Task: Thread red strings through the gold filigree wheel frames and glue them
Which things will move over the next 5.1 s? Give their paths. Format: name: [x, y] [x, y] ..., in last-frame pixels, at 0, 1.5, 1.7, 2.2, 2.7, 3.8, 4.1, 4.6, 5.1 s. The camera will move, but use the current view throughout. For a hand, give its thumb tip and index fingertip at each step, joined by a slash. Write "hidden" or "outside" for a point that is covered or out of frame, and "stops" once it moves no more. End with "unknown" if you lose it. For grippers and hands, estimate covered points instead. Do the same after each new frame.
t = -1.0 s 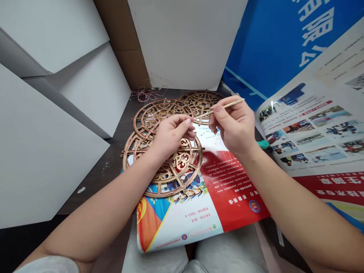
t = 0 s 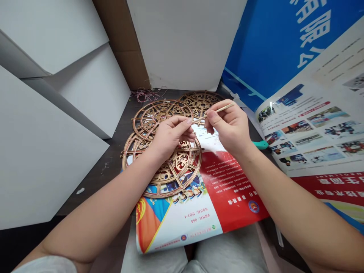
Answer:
thin wooden stick: [214, 112] [215, 112] [215, 111] [215, 111] [214, 114] [232, 102] [244, 96] [248, 95] [243, 97]
left hand: [195, 120]/[192, 123] [194, 123]/[194, 125] [194, 123]/[194, 125] [195, 119]/[194, 123] [193, 119]/[191, 124] [203, 133]/[200, 138] [216, 133]/[216, 138] [226, 136]/[218, 135] [213, 126]/[211, 127]
right hand: [207, 111]/[212, 115] [210, 109]/[214, 114] [210, 108]/[214, 113] [214, 106]/[217, 111] [207, 113]/[210, 115] [231, 94]/[233, 101] [245, 87]/[245, 95] [250, 83]/[247, 93] [243, 85]/[242, 96]

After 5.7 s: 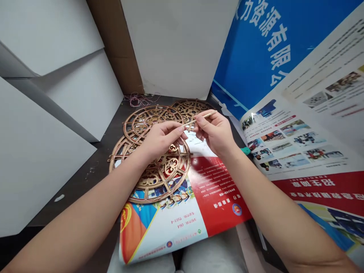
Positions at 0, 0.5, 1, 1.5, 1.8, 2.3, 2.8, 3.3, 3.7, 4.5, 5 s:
thin wooden stick: [200, 119] [194, 115] [196, 117] [170, 104] [171, 104] [191, 113] [207, 134] [208, 139] [212, 133] [228, 120] [228, 117]
left hand: [188, 128]/[188, 134] [185, 128]/[187, 134] [189, 130]/[187, 140] [167, 118]/[171, 124] [168, 118]/[171, 124] [183, 126]/[183, 131] [190, 134]/[191, 143] [192, 137]/[192, 140] [189, 135]/[188, 143] [198, 127]/[193, 133] [214, 138]/[205, 137]
right hand: [197, 116]/[200, 120] [193, 116]/[193, 123] [182, 128]/[189, 132] [211, 105]/[212, 112] [233, 93]/[210, 105] [228, 95]/[203, 101] [227, 94]/[197, 101] [219, 96]/[192, 104] [229, 93]/[200, 100] [262, 90]/[228, 85] [264, 92]/[230, 87]

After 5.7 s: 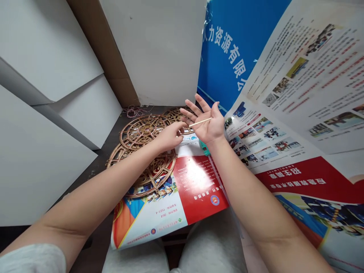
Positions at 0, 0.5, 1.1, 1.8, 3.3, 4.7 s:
thin wooden stick: [200, 122] [194, 127] [182, 129] [166, 125] [158, 130] [158, 131]
left hand: [186, 135]/[185, 136] [167, 117]/[172, 119] [170, 138]/[174, 137] [156, 125]/[158, 125] [153, 124]/[157, 125] [151, 124]/[156, 122]
right hand: [220, 98]/[195, 96] [208, 99]/[185, 100] [207, 105]/[181, 120] [174, 119]/[177, 124] [162, 138]/[164, 140] [162, 139]/[165, 140]

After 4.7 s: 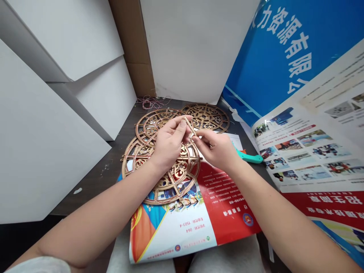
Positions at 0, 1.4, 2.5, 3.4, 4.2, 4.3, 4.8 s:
thin wooden stick: [192, 129] [189, 134] [198, 128] [199, 128] [193, 130] [192, 130] [200, 121]
left hand: [189, 120]/[192, 118] [185, 120]/[189, 125] [193, 124]/[200, 121] [194, 124]/[200, 120] [187, 117]/[184, 121] [185, 117]/[184, 123] [188, 118]/[183, 131]
right hand: [194, 139]/[195, 140] [191, 142]/[193, 145] [200, 136]/[196, 136] [201, 135]/[199, 136] [198, 137]/[196, 140] [197, 137]/[195, 141] [203, 129]/[202, 133]

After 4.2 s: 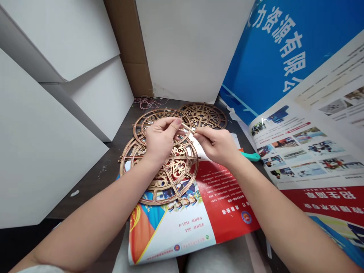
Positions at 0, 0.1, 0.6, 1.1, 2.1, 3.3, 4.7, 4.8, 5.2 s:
thin wooden stick: [191, 130] [189, 130] [197, 121] [222, 106] [200, 123] [199, 126] stops
left hand: [184, 118]/[182, 122] [183, 117]/[182, 123] [185, 118]/[181, 131] [218, 150]/[213, 152] [198, 121]/[199, 116] [196, 124]/[197, 119] [190, 122]/[190, 125] stops
right hand: [195, 137]/[194, 139] [195, 137]/[193, 141] [201, 129]/[200, 132] [222, 112]/[218, 119] [204, 128]/[200, 128] [204, 130]/[200, 133] stops

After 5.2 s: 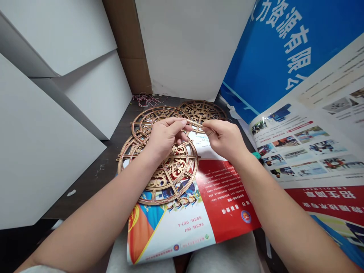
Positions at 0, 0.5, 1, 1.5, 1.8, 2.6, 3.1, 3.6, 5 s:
thin wooden stick: [198, 125] [196, 125] [200, 121] [200, 120] [200, 120] [217, 107] [203, 120] [194, 130] [193, 132]
left hand: [190, 121]/[189, 123] [189, 121]/[188, 124] [188, 120]/[190, 122] [189, 117]/[189, 123] [195, 126]/[192, 129] [222, 153]/[218, 151] [192, 129]/[188, 117] [186, 131]/[188, 130] [187, 134]/[186, 136]
right hand: [205, 129]/[200, 131] [204, 130]/[201, 135] [205, 127]/[202, 130] [205, 127]/[203, 130] [206, 127]/[204, 129] [220, 116]/[217, 119] [208, 124]/[207, 126] [197, 133]/[196, 134] [197, 134]/[194, 136]

